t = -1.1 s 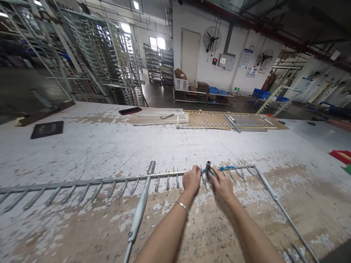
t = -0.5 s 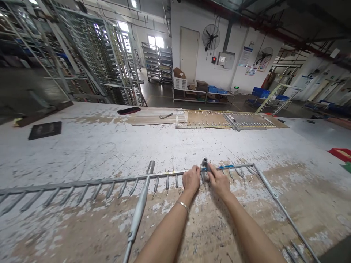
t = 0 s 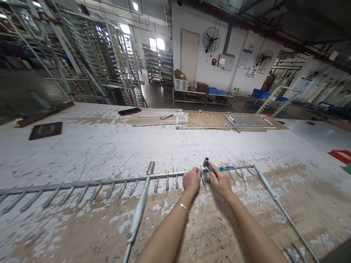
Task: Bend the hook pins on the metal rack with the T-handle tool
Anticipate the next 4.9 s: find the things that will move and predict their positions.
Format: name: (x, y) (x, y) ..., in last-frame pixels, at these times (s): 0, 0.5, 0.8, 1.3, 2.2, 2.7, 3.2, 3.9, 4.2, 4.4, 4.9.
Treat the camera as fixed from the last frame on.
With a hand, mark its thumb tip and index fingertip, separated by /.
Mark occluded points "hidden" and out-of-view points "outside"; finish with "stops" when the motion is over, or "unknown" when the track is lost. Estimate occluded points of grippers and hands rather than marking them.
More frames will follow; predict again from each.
metal T-handle tool: (208, 165) (211, 163) (212, 162) (206, 169) (211, 168) (224, 167) (222, 166) (218, 165) (219, 162) (215, 167) (220, 162)
left hand: (199, 169)/(199, 172) (198, 168)/(198, 171) (199, 168)/(199, 171) (199, 168)/(198, 171) (198, 169)/(198, 171) (198, 170)/(200, 173) (201, 175)/(203, 175) (206, 171)/(204, 173) stops
right hand: (212, 172)/(210, 163) (211, 172)/(210, 162) (214, 170)/(213, 160) (211, 175)/(209, 165) (216, 175)/(214, 165) (225, 174)/(224, 166) unknown

